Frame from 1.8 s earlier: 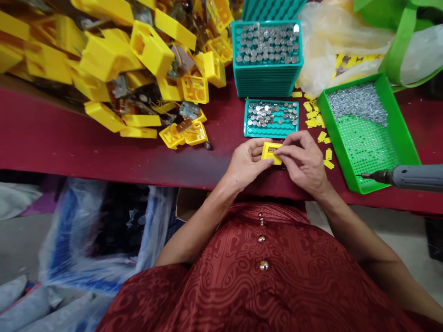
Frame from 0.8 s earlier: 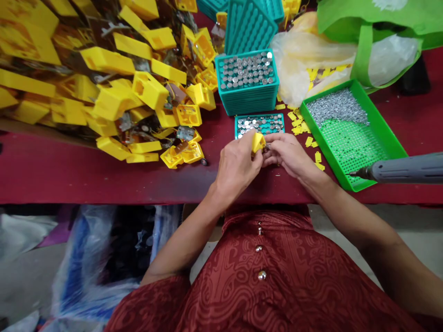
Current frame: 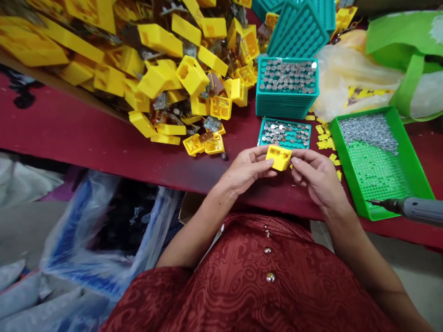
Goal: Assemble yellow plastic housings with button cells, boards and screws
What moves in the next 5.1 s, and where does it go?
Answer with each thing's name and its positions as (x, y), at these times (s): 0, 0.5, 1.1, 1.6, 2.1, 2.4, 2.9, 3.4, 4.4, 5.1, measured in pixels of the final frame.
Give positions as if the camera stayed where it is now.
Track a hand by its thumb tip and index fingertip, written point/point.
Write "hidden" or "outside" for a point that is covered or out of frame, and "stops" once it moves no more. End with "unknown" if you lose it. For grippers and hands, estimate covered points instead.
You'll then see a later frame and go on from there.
yellow plastic housing: (278, 158) (278, 159) (285, 170) (285, 169) (286, 169) (289, 170) (292, 170) (292, 170) (288, 171) (288, 172)
left hand: (281, 164)/(282, 151) (279, 165)/(284, 155) (286, 168)/(295, 164) (289, 168)/(291, 174) (284, 174)/(285, 155) (287, 178)/(287, 156) (295, 180)/(292, 157) (299, 181)/(292, 158) (285, 166)/(292, 162) (284, 165)/(290, 165)
right hand: (285, 160)/(286, 156) (284, 161)/(287, 157) (291, 172)/(294, 171) (290, 171)/(290, 171) (291, 171)/(290, 172) (292, 170)/(291, 175) (300, 169)/(295, 177) (299, 169)/(294, 175) (292, 175)/(294, 186) (293, 176)/(294, 187)

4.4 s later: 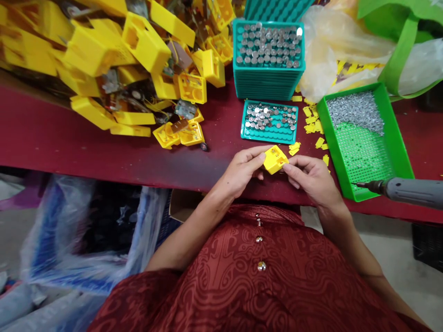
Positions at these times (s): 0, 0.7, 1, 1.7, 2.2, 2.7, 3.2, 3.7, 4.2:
yellow plastic housing: (275, 160) (275, 160) (276, 160) (271, 152) (262, 153) (270, 164) (321, 205) (369, 246) (385, 258)
left hand: (271, 154)/(279, 149) (271, 152)/(277, 152) (270, 152)/(278, 152) (268, 152)/(267, 139) (256, 156)/(257, 141) (269, 167)/(269, 145) (284, 175)/(281, 165) (288, 178)/(286, 178) (297, 176)/(284, 186)
right hand: (278, 164)/(282, 175) (279, 164)/(282, 175) (278, 167)/(283, 177) (298, 154)/(289, 149) (284, 126)/(278, 122) (264, 173)/(273, 163) (321, 217)/(319, 207) (373, 258)/(358, 243) (395, 278)/(371, 251)

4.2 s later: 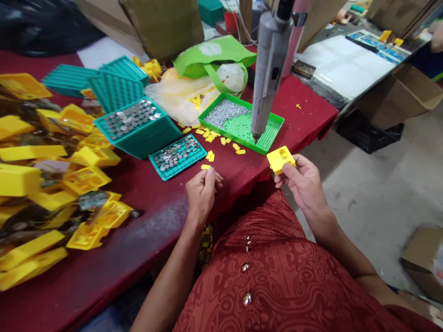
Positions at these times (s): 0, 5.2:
yellow plastic housing: (280, 160) (376, 98)
left hand: (216, 167)/(220, 182) (204, 182)/(209, 187)
right hand: (279, 163)/(284, 165) (382, 94)/(367, 97)

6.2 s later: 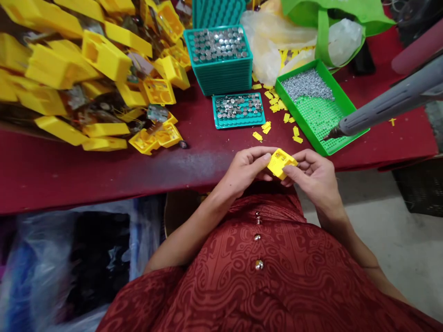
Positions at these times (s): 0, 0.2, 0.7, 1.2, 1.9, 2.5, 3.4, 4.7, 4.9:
yellow plastic housing: (281, 163) (280, 163) (283, 161) (282, 160) (278, 151) (278, 153) (279, 143) (268, 143) (268, 144)
left hand: (280, 156)/(283, 154) (281, 155)/(284, 154) (281, 150)/(286, 153) (277, 150)/(285, 153) (273, 147)/(279, 140) (269, 148)/(281, 143) (279, 139)/(273, 135) (260, 133)/(267, 138) (261, 135)/(270, 139)
right hand: (274, 171)/(287, 166) (272, 171)/(287, 167) (273, 165)/(289, 165) (273, 161)/(287, 163) (275, 152)/(286, 150) (272, 153)/(286, 149) (282, 139)/(284, 137) (266, 144)/(274, 135) (264, 143)/(272, 139)

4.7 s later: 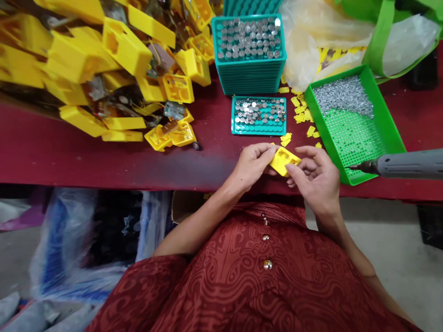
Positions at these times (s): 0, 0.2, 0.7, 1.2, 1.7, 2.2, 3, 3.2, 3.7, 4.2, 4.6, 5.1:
yellow plastic housing: (284, 161) (285, 162) (288, 165) (289, 169) (292, 163) (290, 158) (262, 141) (260, 142) (260, 141) (262, 142) stops
left hand: (278, 147)/(285, 154) (279, 150)/(288, 156) (280, 158)/(294, 160) (282, 160)/(295, 162) (286, 154)/(290, 153) (291, 156)/(292, 146) (256, 139)/(264, 134) (254, 140)/(262, 133) (254, 139)/(263, 133) (260, 141)/(265, 131) (257, 141)/(265, 131) (263, 142)/(267, 130)
right hand: (284, 165)/(294, 154) (281, 164)/(290, 158) (282, 165)/(297, 162) (282, 170)/(299, 165) (289, 165)/(301, 158) (290, 160)/(296, 153) (287, 121)/(283, 124) (284, 119)/(282, 124) (282, 120)/(281, 124) (277, 136)/(273, 140) (270, 134)/(273, 137) (266, 135)/(273, 137)

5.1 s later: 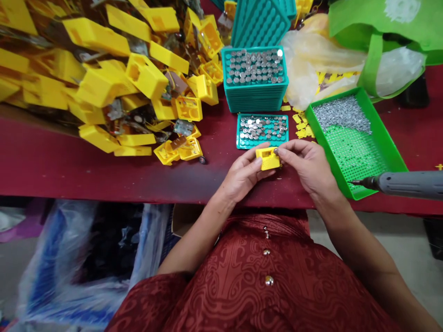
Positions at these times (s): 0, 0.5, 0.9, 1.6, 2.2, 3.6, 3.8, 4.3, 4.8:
yellow plastic housing: (268, 159) (267, 158) (263, 157) (257, 155) (259, 158) (250, 156) (253, 156) (254, 156) (255, 158)
silver button cell: (276, 151) (267, 152) (261, 152) (255, 151) (256, 154) (245, 152) (249, 152) stops
silver button cell: hidden hidden hidden (259, 151) (259, 154) (248, 151) (251, 151) stops
left hand: (268, 158)/(271, 146) (272, 159)/(271, 146) (265, 155)/(268, 148) (258, 155)/(261, 144) (260, 157)/(265, 146) (245, 149)/(251, 144) (249, 149)/(255, 144) (255, 153)/(261, 144) (257, 156)/(260, 146)
right hand: (271, 152)/(277, 153) (269, 154)/(271, 157) (283, 135)/(281, 139) (258, 148)/(259, 151) (270, 145)/(272, 148) (255, 147)/(255, 149) (253, 151)/(253, 154) (259, 153)/(263, 156) (269, 140)/(282, 145)

